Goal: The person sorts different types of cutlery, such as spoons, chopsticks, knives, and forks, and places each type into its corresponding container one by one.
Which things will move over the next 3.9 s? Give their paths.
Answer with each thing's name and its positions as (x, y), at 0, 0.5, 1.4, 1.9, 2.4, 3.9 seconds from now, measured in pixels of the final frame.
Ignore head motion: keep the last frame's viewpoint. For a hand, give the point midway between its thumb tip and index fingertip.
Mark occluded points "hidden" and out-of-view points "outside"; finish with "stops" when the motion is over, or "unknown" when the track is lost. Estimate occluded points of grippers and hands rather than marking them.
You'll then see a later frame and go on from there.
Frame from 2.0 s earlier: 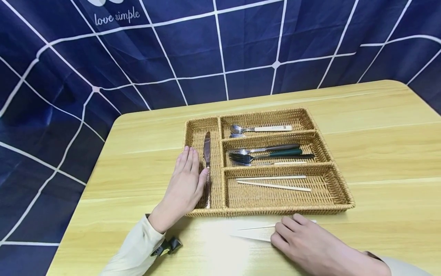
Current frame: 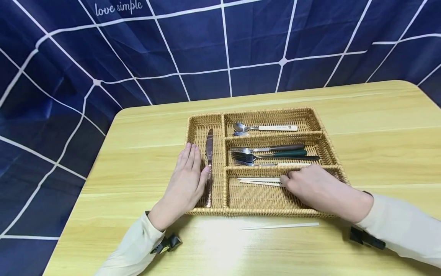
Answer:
white chopstick: (280, 226) (280, 226) (279, 228) (278, 236) (285, 241) hidden
right hand: (304, 182) (302, 183) (284, 243) (288, 240) (288, 243) unknown

